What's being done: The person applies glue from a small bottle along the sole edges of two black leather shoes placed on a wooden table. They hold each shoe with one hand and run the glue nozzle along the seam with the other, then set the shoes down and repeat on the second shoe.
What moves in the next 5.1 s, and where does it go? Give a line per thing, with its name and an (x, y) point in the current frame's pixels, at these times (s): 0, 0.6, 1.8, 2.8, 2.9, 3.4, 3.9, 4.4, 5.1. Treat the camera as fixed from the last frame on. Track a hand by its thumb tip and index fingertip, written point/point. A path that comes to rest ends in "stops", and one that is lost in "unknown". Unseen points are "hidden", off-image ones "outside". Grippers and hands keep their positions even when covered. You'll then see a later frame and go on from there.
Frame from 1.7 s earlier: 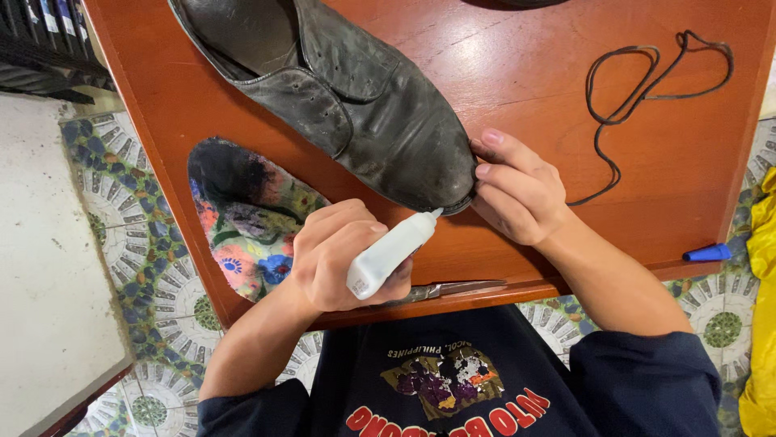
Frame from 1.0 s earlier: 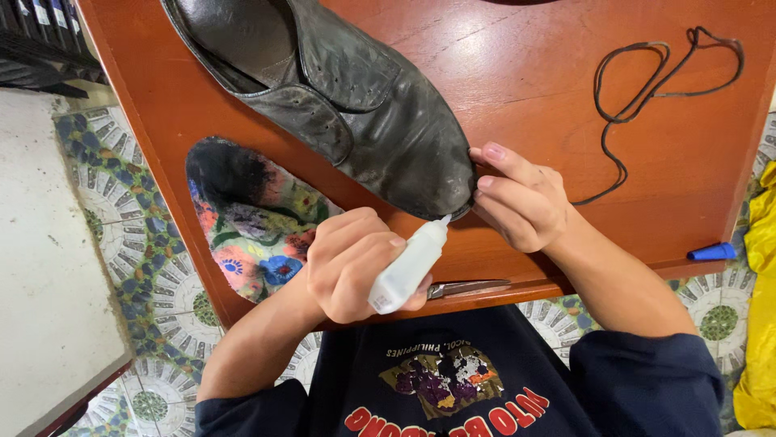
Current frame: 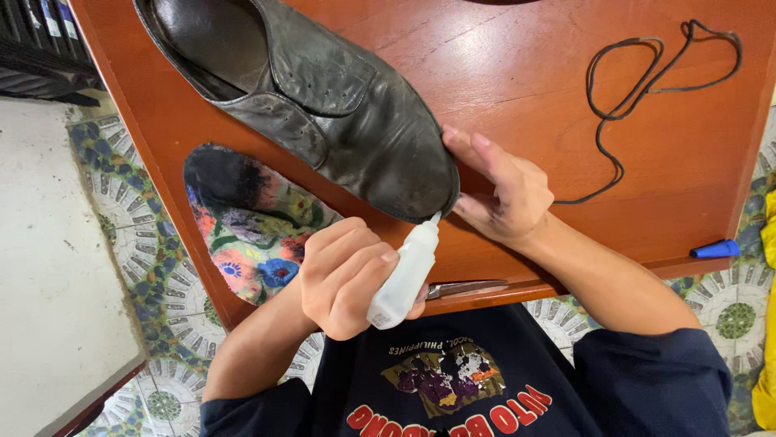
small white glue bottle: (404, 276) (452, 235) (554, 161) (583, 164) (588, 161) (574, 141) (548, 121) (482, 92) (462, 126)
worn black leather shoe: (313, 100) (328, 101) (316, 96) (320, 109) (321, 106) (303, 108) (302, 106) (291, 96) (314, 105)
left hand: (426, 277)/(386, 255) (459, 235)/(439, 208) (548, 199)/(511, 153) (567, 197)/(537, 151) (570, 194)/(541, 148) (562, 161)/(539, 123) (547, 133)/(527, 105) (509, 105)/(472, 97) (449, 101)/(447, 108)
right hand: (437, 187)/(480, 136) (436, 190)/(478, 129) (451, 205)/(445, 176) (445, 235)/(446, 197) (447, 235)/(448, 200) (448, 235)/(458, 201) (441, 238)/(452, 191) (444, 233)/(459, 161) (450, 216)/(450, 162)

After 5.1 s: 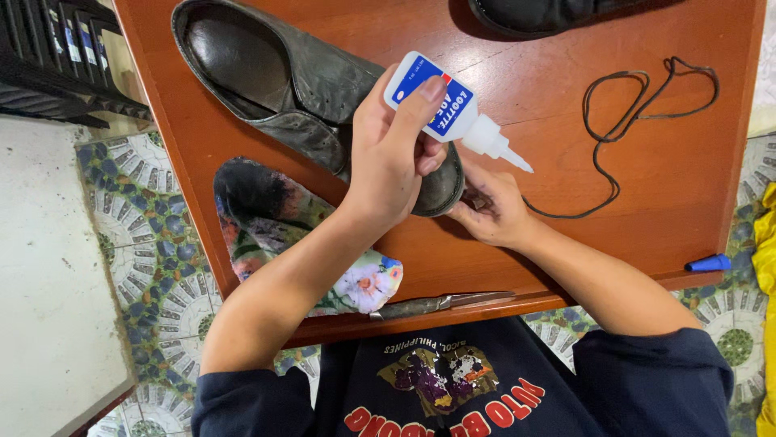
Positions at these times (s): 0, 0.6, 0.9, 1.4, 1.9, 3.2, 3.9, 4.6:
small white glue bottle: (446, 109) (426, 128) (403, 135) (342, 158) (311, 229) (315, 227) (324, 220) (332, 223)
worn black leather shoe: (312, 102) (304, 102) (299, 102) (321, 94) (316, 120) (318, 122) (323, 117) (328, 113)
left hand: (434, 84)/(433, 93) (413, 102)/(415, 117) (385, 112)/(396, 134) (316, 145)/(325, 153) (298, 226)/(293, 223) (316, 219)/(296, 216) (323, 211)/(306, 211) (331, 216)/(314, 209)
right hand: (439, 208)/(439, 157) (434, 202)/(457, 158) (426, 215)/(432, 184) (425, 199)/(414, 179) stops

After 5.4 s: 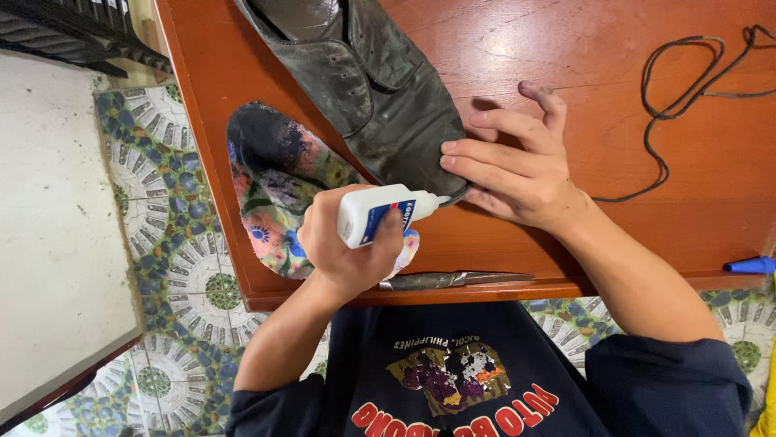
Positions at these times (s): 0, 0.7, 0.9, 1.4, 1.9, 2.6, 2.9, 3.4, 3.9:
small white glue bottle: (386, 212) (410, 224) (423, 219) (438, 214) (374, 191) (424, 147) (432, 151) (448, 141) (411, 169)
worn black leather shoe: (361, 80) (378, 74) (374, 77) (362, 86) (365, 86) (340, 91) stops
left hand: (392, 207)/(367, 192) (424, 214)/(404, 200) (437, 209)/(424, 199) (454, 210)/(436, 198) (386, 183)/(360, 173) (448, 158)/(426, 147) (452, 157)/(428, 141) (463, 146)/(433, 135) (422, 178)/(399, 162)
right hand: (456, 188)/(449, 160) (448, 194)/(443, 164) (447, 192)/(452, 150) (448, 196)/(460, 115) (439, 194)/(446, 142) (483, 259)/(496, 245) (491, 260)/(505, 248) (493, 264)/(505, 252) (539, 261)/(555, 245)

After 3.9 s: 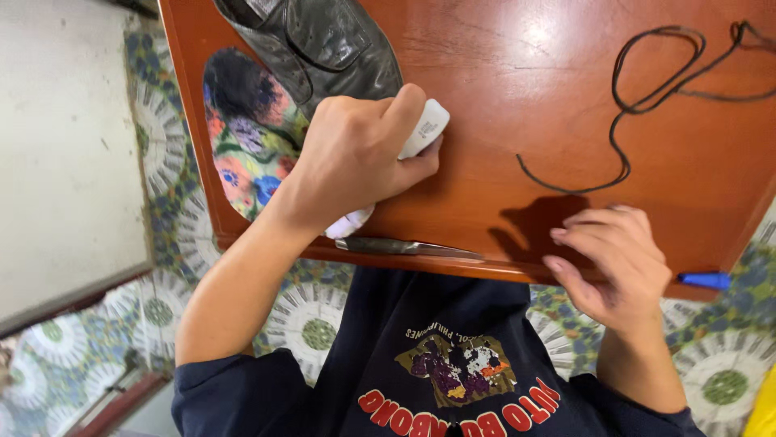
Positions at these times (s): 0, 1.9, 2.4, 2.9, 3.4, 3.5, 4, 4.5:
small white glue bottle: (423, 129) (297, 202) (284, 129) (286, 123) (286, 127) (286, 128) (296, 131) (310, 132)
worn black leather shoe: (318, 41) hidden outside outside outside outside outside outside
left hand: (434, 141)/(411, 118) (286, 217)/(286, 208) (280, 134)/(265, 131) (281, 120)/(263, 109) (282, 122)/(262, 114) (282, 121)/(264, 114) (295, 124)/(275, 117) (313, 127)/(289, 120)

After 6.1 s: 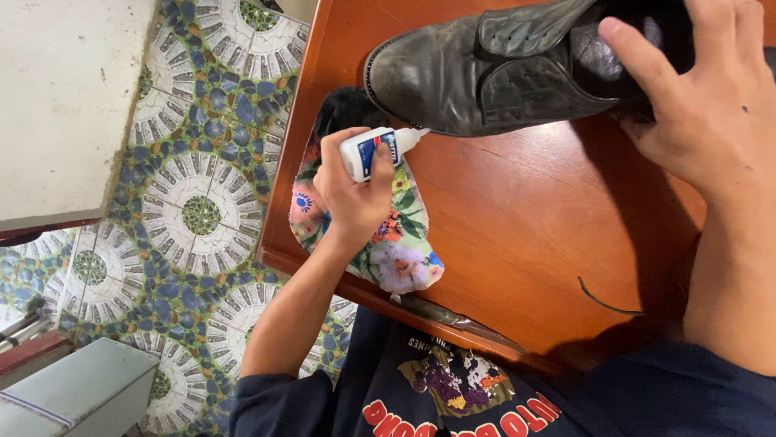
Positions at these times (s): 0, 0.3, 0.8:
worn black leather shoe: (515, 70) (513, 72) (473, 64)
right hand: (642, 110)/(627, 45) (606, 121)/(613, 45) (572, 106)/(580, 71)

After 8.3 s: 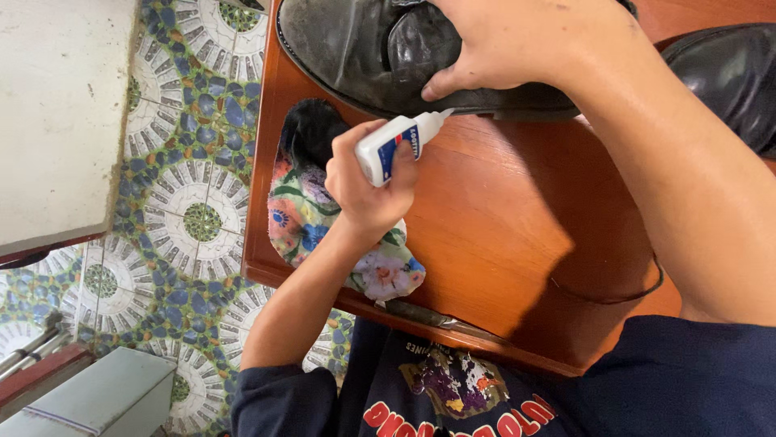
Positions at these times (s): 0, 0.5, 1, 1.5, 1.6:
small white glue bottle: (396, 144) (378, 132) (368, 117) (382, 114) (369, 114)
worn black leather shoe: hidden (416, 43) (439, 45) (445, 45) (448, 47)
left hand: (407, 140)/(377, 125) (386, 125)/(360, 110) (373, 110)/(348, 96) (386, 104)/(359, 90) (378, 103)/(352, 89)

